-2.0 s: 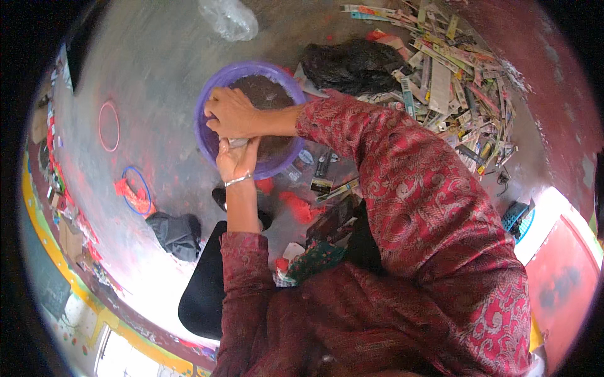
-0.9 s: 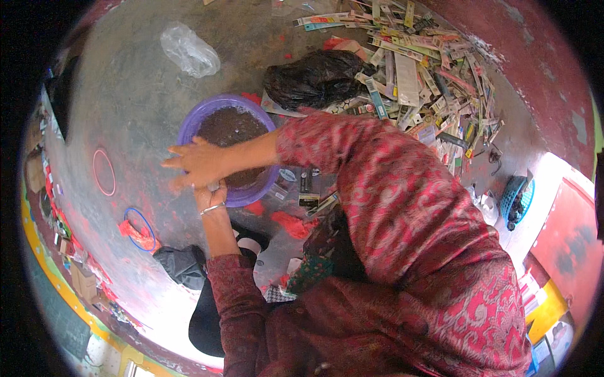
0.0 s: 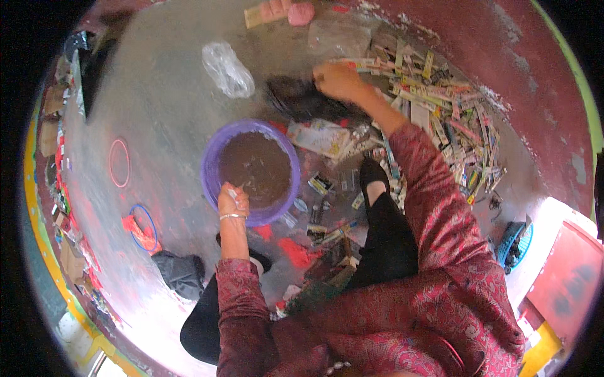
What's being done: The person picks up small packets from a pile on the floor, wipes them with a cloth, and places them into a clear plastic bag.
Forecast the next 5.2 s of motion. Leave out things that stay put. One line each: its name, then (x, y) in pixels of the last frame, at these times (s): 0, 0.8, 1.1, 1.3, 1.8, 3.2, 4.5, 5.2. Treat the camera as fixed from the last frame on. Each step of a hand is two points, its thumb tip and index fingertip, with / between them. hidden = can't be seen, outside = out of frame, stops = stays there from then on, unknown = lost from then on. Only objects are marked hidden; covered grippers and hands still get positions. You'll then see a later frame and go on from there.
white cloth: (233, 196) (236, 198) (235, 197) (235, 198) (234, 198) (214, 191) (234, 142) (245, 139)
black plastic bag: (307, 97) (280, 35) stops
pink crumpled wrapper: hidden (360, 90) (351, 55) (294, 9) (267, 22) hidden hidden hidden
left hand: (227, 183)/(229, 189) (226, 183)/(232, 190) (224, 182)/(230, 188) (227, 183)/(233, 190) (217, 177)/(227, 167) (202, 165)/(206, 182) (211, 163)/(213, 167) (236, 183)/(239, 171)
right hand: (321, 83)/(320, 82) (362, 101)/(372, 98) (358, 52)/(364, 56) (338, 10)/(340, 17) (226, 179)/(220, 163) (260, 118)/(257, 119) (242, 137)/(240, 139) (247, 99)/(239, 109)

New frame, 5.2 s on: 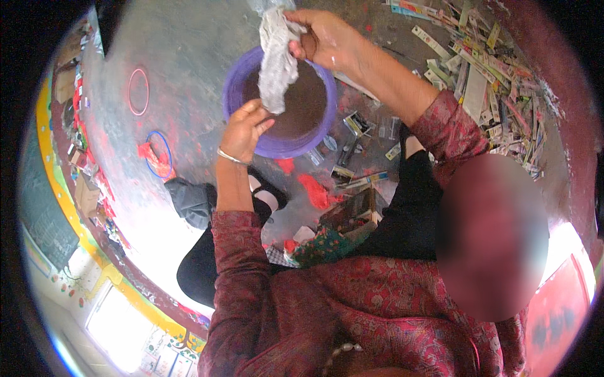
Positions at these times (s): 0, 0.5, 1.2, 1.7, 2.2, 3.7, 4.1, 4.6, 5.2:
white cloth: (277, 58) (270, 54) (238, 88) (234, 72) (251, 37) (352, 160) (348, 162) (350, 155) (310, 144)
purple plastic basin: (280, 101) (280, 101) (280, 101) (280, 101) (280, 101) (276, 98) (275, 81) (277, 57) (285, 54)
left hand: (260, 108)/(265, 96) (240, 85)/(252, 83) (198, 95)/(221, 75) (186, 82)/(207, 48) (190, 62)/(220, 42) (283, 144)/(282, 139) (281, 127)/(280, 122) (280, 102)/(279, 95) (311, 120)/(333, 115)
right hand: (285, 14)/(273, 25) (303, 12)/(300, 16) (285, 95)/(245, 87) (279, 50)/(271, 39) outside (326, 135)/(322, 144) (322, 138)/(320, 146) (321, 118)/(318, 132) (309, 149)/(303, 132)

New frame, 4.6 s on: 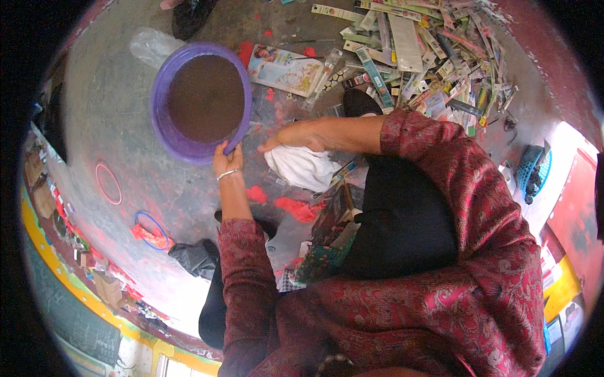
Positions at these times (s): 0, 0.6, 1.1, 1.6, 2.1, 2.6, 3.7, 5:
white cloth: (302, 167) (253, 180) (249, 162) (362, 16) (486, 110) hidden (473, 201) (514, 237)
left hand: (225, 142)/(223, 134) (243, 158)/(264, 140) (237, 159)/(234, 143) (232, 181)/(231, 155) (208, 194)/(213, 161) (221, 204)/(225, 171) (428, 94)/(423, 69) (433, 1)/(444, 8)
right hand: (257, 147)/(262, 160) (252, 188)/(242, 172) (246, 154)/(243, 139) outside (510, 101)/(498, 85) (492, 137)/(482, 134) (487, 184)/(479, 183) (527, 236)/(522, 230)

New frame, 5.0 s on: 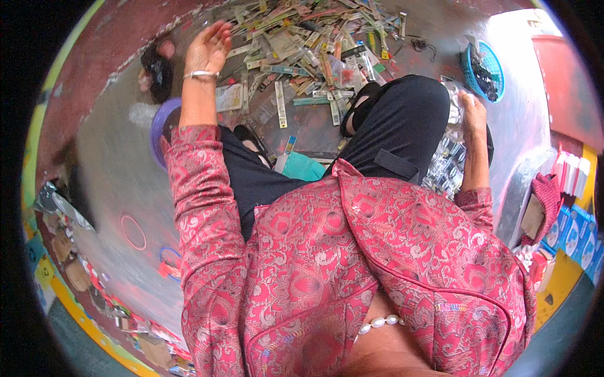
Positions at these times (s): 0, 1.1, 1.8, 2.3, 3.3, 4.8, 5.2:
white cloth: (453, 106) (394, 6) (425, 31) (332, 2) hidden hidden hidden
left hand: (209, 29)/(220, 24) (295, 1)/(306, 3) outside outside outside stops
right hand: (462, 94)/(457, 95) outside (460, 3)/outside outside (274, 71)/(273, 56) (287, 57)/(288, 49) (297, 79)/(299, 75)

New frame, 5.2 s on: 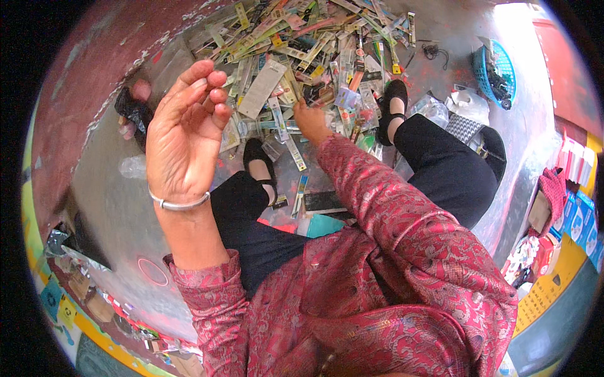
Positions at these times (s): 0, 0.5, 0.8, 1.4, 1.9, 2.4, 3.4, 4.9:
white cloth: hidden (311, 109) (314, 110) (320, 113) (325, 116) (276, 144) (350, 151) (374, 135)
bunch of long white and yellow packets: (295, 90) (299, 72) (283, 76) (291, 76) (298, 77) (252, 100) (256, 55) (274, 91)
clear packet with blue label: hidden hidden hidden hidden hidden hidden (298, 98) (336, 46)
left hand: (193, 87)/(206, 65) (185, 96)/(198, 74) (187, 96)/(202, 75) (180, 99)/(191, 77) (176, 93)/(188, 70) (185, 94)/(199, 72) (276, 60)/(297, 51) (296, 72)/(302, 63)
right hand: (300, 112)/(302, 107) (312, 90)/(313, 91) (287, 89)/(298, 82) (294, 116)/(295, 114) (316, 96)/(315, 87) (267, 118)/(270, 115) (318, 101)/(319, 109) (352, 83)/(352, 91)

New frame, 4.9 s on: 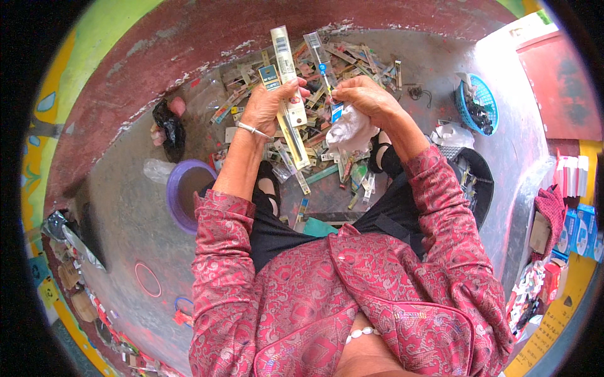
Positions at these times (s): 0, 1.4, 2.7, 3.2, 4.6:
white cloth: (350, 132) (355, 116) (333, 146) hidden (330, 102)
bunch of long white and yellow packets: (286, 94) (305, 121) (297, 81) (359, 77) (297, 70)
left hand: (298, 82)/(303, 81) (299, 82)/(313, 81) (306, 85)/(316, 72) (330, 122)/(338, 106) (292, 66)/(307, 54)
right hand: (333, 95)/(335, 104) (336, 78)/(339, 85) (307, 111)/(304, 119) (320, 87)/(324, 83) (343, 61)/(339, 62)

